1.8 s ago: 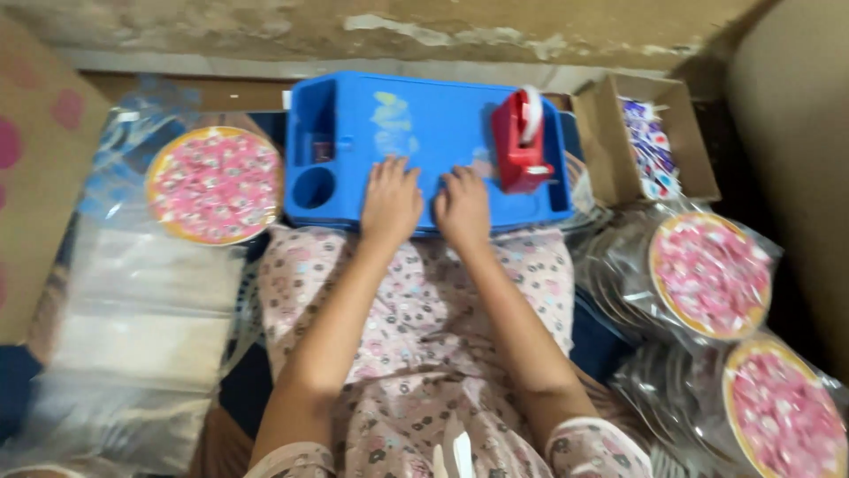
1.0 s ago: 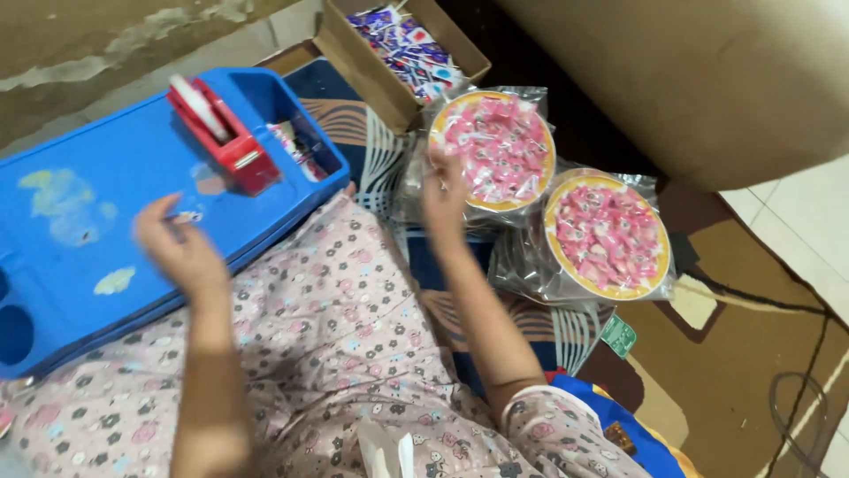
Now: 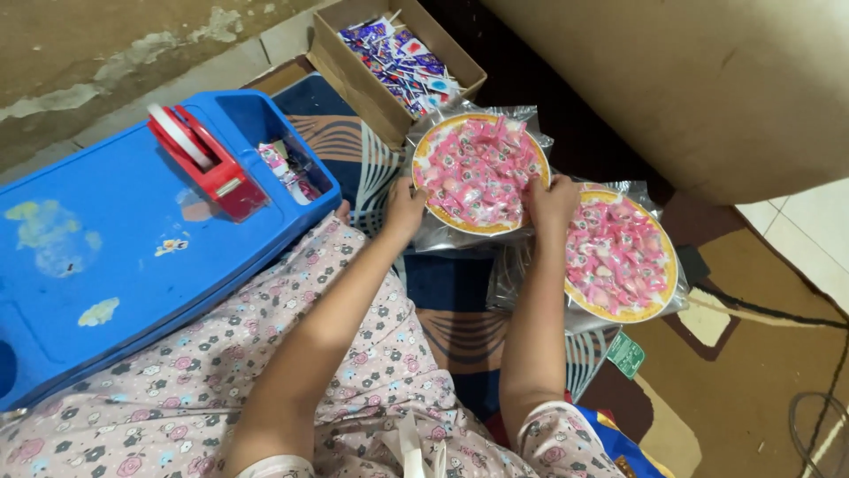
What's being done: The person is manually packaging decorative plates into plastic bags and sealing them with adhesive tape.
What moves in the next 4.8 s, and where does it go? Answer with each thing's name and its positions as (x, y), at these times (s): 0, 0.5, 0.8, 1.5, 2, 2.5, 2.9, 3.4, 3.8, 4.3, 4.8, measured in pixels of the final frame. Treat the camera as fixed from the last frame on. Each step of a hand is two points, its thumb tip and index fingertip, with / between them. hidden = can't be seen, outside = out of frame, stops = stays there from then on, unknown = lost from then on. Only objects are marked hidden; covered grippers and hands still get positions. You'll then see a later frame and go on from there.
pink patterned plate in clear plastic bag: (480, 173) (357, 166) (170, 227) (139, 239) (123, 240) (119, 243) (125, 247) (128, 238) (133, 233) (113, 246) (84, 239)
left hand: (426, 191)/(419, 187) (284, 210)/(282, 198) (92, 293)/(94, 282) (81, 291)/(85, 283) (60, 355)/(54, 340) (105, 364)/(94, 351) (159, 378)/(165, 357) (152, 402)/(154, 383) (119, 347)/(34, 324) (126, 327)/(133, 308) outside
right hand: (533, 180)/(545, 184) (439, 168)/(451, 155) (281, 203)/(291, 183) (216, 216)/(232, 199) (265, 233)/(271, 214) (270, 261)/(264, 257) (284, 287)/(273, 281) (305, 285)/(294, 273) (265, 260)/(250, 224) (219, 276)/(192, 260) (104, 140)/(92, 135)

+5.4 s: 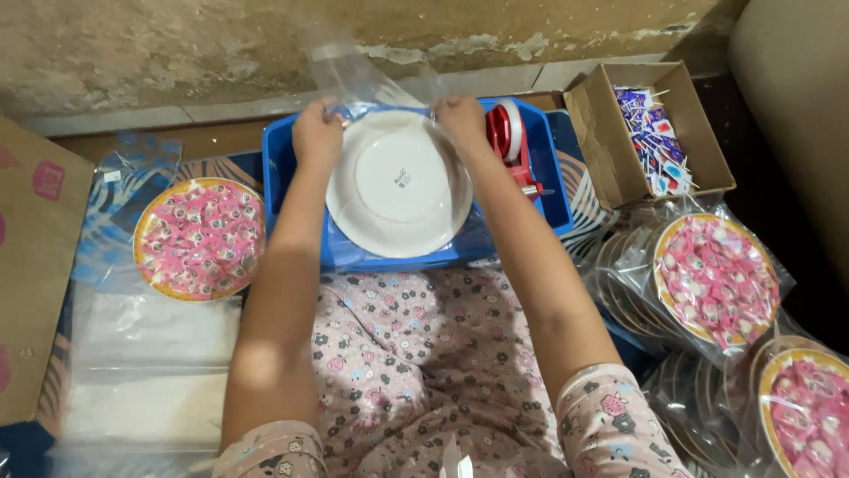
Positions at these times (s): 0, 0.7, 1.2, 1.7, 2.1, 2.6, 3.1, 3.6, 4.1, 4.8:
pink patterned plate in clear plastic bag: (399, 183) (404, 202) (411, 208) (417, 213) (417, 204) (415, 201) (415, 201) (418, 208) (406, 202) (405, 201)
left hand: (338, 116)/(336, 104) (324, 121)/(309, 104) (342, 133)/(328, 104) (347, 137)/(330, 100) (346, 147)/(327, 116) (340, 158)/(333, 145) (367, 152)/(357, 121) (410, 151)/(400, 129) (418, 122)/(423, 120) (427, 116)/(433, 109)
right hand: (441, 105)/(439, 111) (456, 110)/(461, 98) (428, 64)/(426, 52) (395, 80)/(375, 72) (396, 55)/(389, 57) (401, 50)/(393, 49) (407, 58)/(401, 56) (458, 49)/(463, 51) (457, 105)/(460, 105) (458, 125)/(458, 118)

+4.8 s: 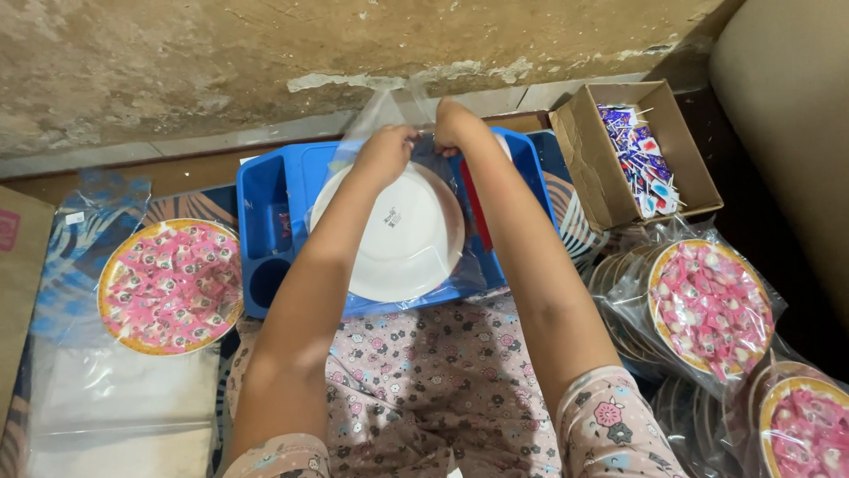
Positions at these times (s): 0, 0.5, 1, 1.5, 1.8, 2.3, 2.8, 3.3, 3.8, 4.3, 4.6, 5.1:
left hand: (410, 145)/(415, 137) (422, 110)/(402, 135) (382, 125)/(382, 120) (365, 117)/(356, 86) (358, 150)/(350, 118) (369, 123)/(339, 105) (367, 130)/(352, 108) (371, 122)/(350, 114) (390, 133)/(386, 124) (371, 121)/(370, 112) (370, 122)/(370, 108) (365, 125)/(375, 122)
right hand: (442, 149)/(442, 142) (416, 163)/(411, 141) (428, 176)/(420, 162) (412, 156)/(408, 134) (408, 163)/(392, 142) (404, 166)/(387, 156) (399, 115)/(400, 99) (395, 122)/(383, 107) (386, 107)/(383, 108) (390, 115)/(404, 93) (391, 117)/(386, 93) (404, 116)/(394, 111)

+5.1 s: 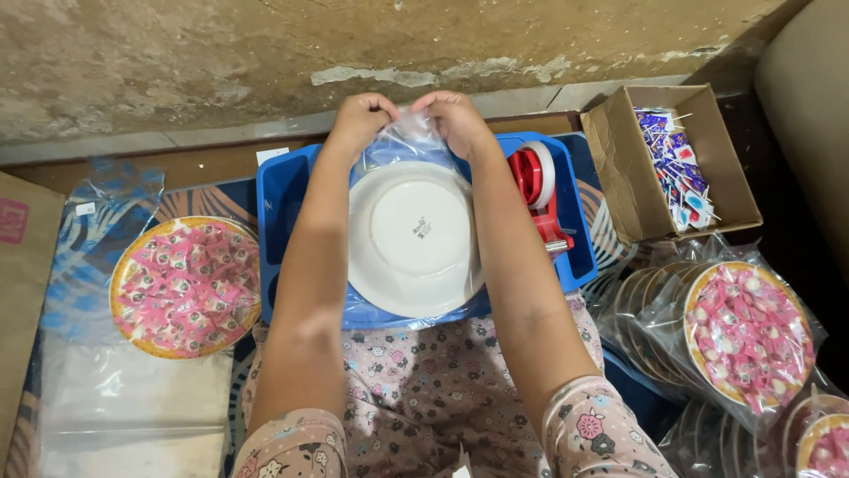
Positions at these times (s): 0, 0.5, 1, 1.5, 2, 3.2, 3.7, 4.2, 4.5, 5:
left hand: (385, 121)/(397, 118) (385, 121)/(398, 116) (389, 107)/(394, 104) (396, 127)/(391, 113) (395, 129)/(401, 126) (398, 135)/(398, 126) (390, 135)/(391, 125) (383, 129)/(393, 122) (385, 128)/(386, 132) (391, 142)/(384, 145)
right hand: (427, 112)/(417, 107) (418, 123)/(426, 124) (413, 120)/(422, 120) (420, 122)/(418, 114) (431, 125)/(421, 114) (423, 139)/(424, 121) (426, 132)/(426, 126) (429, 130)/(426, 124) (431, 131)/(427, 128) (428, 139)/(425, 134)

